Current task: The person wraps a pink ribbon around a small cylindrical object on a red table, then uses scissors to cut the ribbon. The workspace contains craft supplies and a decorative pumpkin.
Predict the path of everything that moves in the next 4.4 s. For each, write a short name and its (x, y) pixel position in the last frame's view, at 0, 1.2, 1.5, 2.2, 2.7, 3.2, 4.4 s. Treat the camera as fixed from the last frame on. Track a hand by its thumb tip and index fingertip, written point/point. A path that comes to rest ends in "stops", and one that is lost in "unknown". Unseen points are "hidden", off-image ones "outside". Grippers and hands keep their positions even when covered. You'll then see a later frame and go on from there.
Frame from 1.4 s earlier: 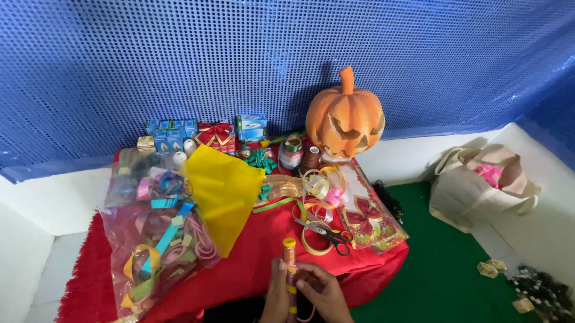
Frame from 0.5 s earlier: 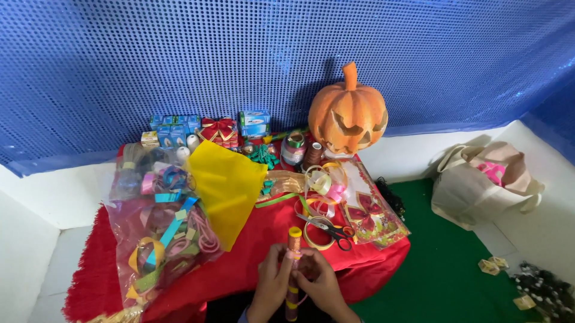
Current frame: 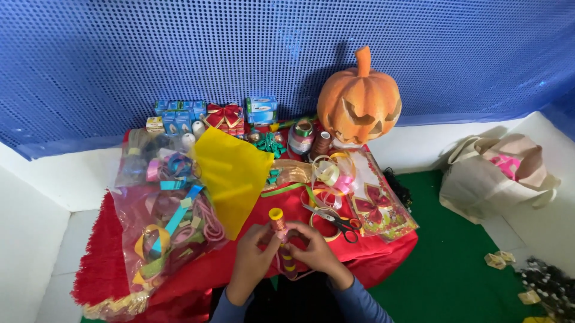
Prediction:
decorated yellow tube: (283, 242) (275, 231) (270, 228) (274, 237) (268, 236) (268, 236) (283, 232)
thin pink ribbon: (281, 260) (277, 254) (281, 258) (290, 238) (282, 231) (284, 233) (293, 229)
left hand: (281, 233)/(283, 229) (277, 233)/(269, 221) (271, 230)/(263, 222) (272, 231)/(270, 226) (265, 228)/(264, 221) (263, 227)/(260, 222) (290, 229)/(278, 223)
right hand: (286, 244)/(282, 225) (272, 262)/(276, 259) (286, 265)/(288, 262) (302, 236)/(301, 231) (293, 225)/(290, 221) stops

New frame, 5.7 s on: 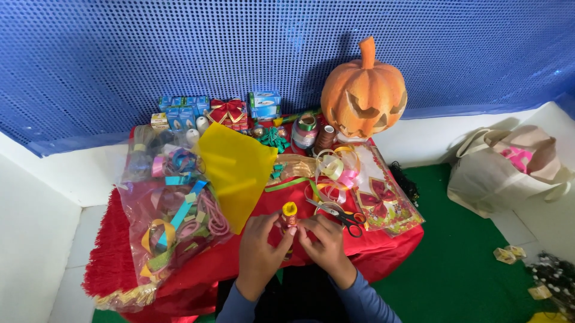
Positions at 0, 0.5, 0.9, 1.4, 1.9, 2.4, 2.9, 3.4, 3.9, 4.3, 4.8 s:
thin pink ribbon: (296, 227) (297, 231) (300, 232) (313, 230) (315, 229) (314, 229) (312, 227) (309, 237) (297, 242) (299, 235) (305, 226)
left hand: (294, 230)/(283, 215) (285, 226)/(276, 219) (293, 225)/(285, 217) (299, 227)/(286, 220) (298, 225)/(289, 223) (297, 222)/(289, 224) (298, 222)/(287, 224) (286, 218)/(274, 218) stops
right hand: (299, 224)/(297, 222) (310, 231)/(308, 230) (302, 228)/(305, 215) (296, 221)/(300, 204) (296, 222)/(301, 206) (296, 220)/(299, 205) (294, 218)/(299, 205) (309, 247)/(309, 228) (301, 249)/(298, 242) (306, 241)/(302, 237) (306, 226)/(302, 222)

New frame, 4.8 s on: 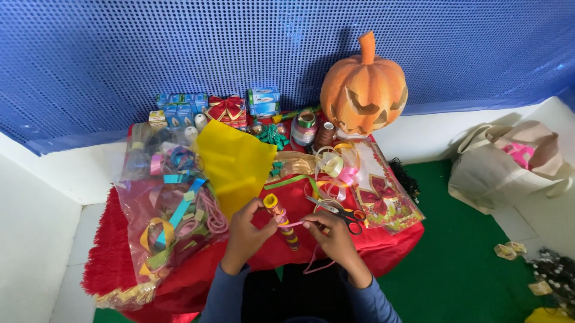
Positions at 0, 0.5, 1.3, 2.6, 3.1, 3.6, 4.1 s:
decorated yellow tube: (283, 223) (279, 227) (279, 226) (283, 223) (274, 206) (272, 188) (271, 189)
thin pink ribbon: (303, 224) (307, 240) (298, 256) (303, 259) (298, 264) stops
left hand: (280, 216)/(269, 213) (279, 225)/(272, 215) (283, 219)/(281, 210) (286, 214)/(281, 208) (280, 202)/(276, 196) (279, 194)/(270, 192) (281, 195)/(272, 193)
right hand: (304, 223)/(300, 220) (293, 220)/(292, 215) (282, 218)/(276, 216) (291, 224)/(289, 221) (359, 233)/(354, 230) (350, 234)/(347, 230) (344, 231)/(342, 227)

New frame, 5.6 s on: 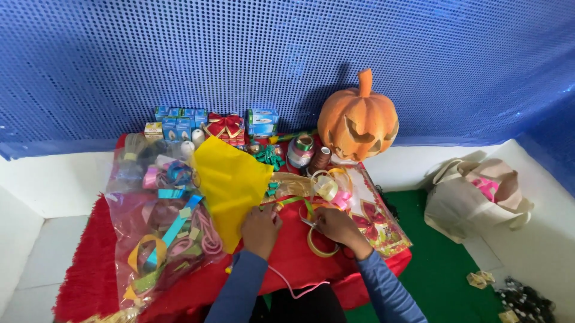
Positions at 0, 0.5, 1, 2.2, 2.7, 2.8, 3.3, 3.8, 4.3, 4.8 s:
decorated yellow tube: (272, 209) (272, 210) (273, 209) (272, 210) (273, 209) (273, 209) (274, 209) (273, 207) (279, 221) (273, 223)
left hand: (276, 216)/(269, 212) (279, 217)/(271, 210) (279, 218)/(270, 212) (277, 215)/(269, 212) (277, 216)/(269, 216) (276, 216)/(269, 216) (277, 215)/(270, 216) (279, 208)/(274, 204) (287, 222)/(281, 211) (274, 215)/(273, 202)
right hand: (316, 223)/(313, 221) (318, 220)/(319, 225) (299, 244)/(297, 245) (295, 243)/(294, 245) (293, 245)/(293, 246) (294, 245)/(293, 247) (293, 246)/(291, 248) (294, 247)/(292, 248) (298, 245)/(296, 246) (304, 235)/(300, 234)

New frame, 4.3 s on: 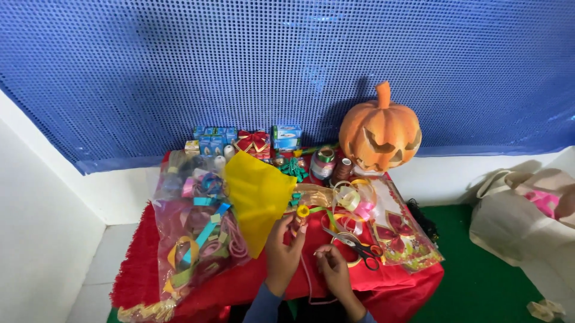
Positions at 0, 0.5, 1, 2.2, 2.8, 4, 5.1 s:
thin pink ribbon: (309, 283) (306, 282) (293, 287) (291, 286) (291, 288) (290, 294) (289, 292)
left hand: (304, 227)/(299, 217) (292, 221)/(293, 209) (294, 224)/(293, 213) (299, 222)/(297, 212) stops
right hand: (319, 252)/(317, 254) (320, 240)/(316, 239) (308, 240)/(305, 239) (313, 238)/(310, 238) (313, 236)/(310, 234) (307, 222)/(306, 220) (301, 219)/(311, 211)

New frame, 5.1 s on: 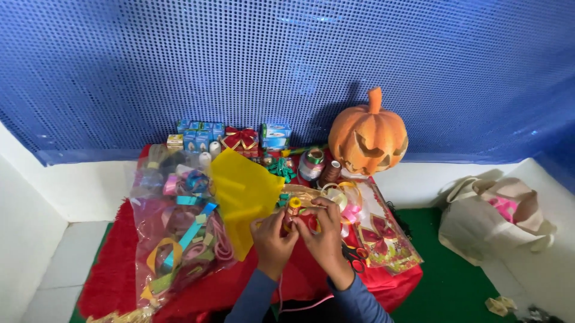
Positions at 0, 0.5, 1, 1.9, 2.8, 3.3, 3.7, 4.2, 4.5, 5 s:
decorated yellow tube: (291, 218) (293, 218) (291, 222) (287, 224) (284, 232) (278, 232) (281, 235) (283, 238) stops
left hand: (293, 222)/(287, 209) (295, 224)/(292, 212) (289, 223)/(292, 210) (288, 222)/(286, 212) (287, 224)/(284, 214) (277, 221)/(273, 210) (279, 224)/(279, 217) (284, 227)/(285, 221) stops
right hand: (295, 219)/(305, 212) (294, 221)/(297, 206) (294, 222)/(296, 208) (294, 220)/(291, 209) (290, 221)/(288, 210) (292, 221)/(287, 207) (288, 234)/(288, 228) (292, 231)/(289, 222) stops

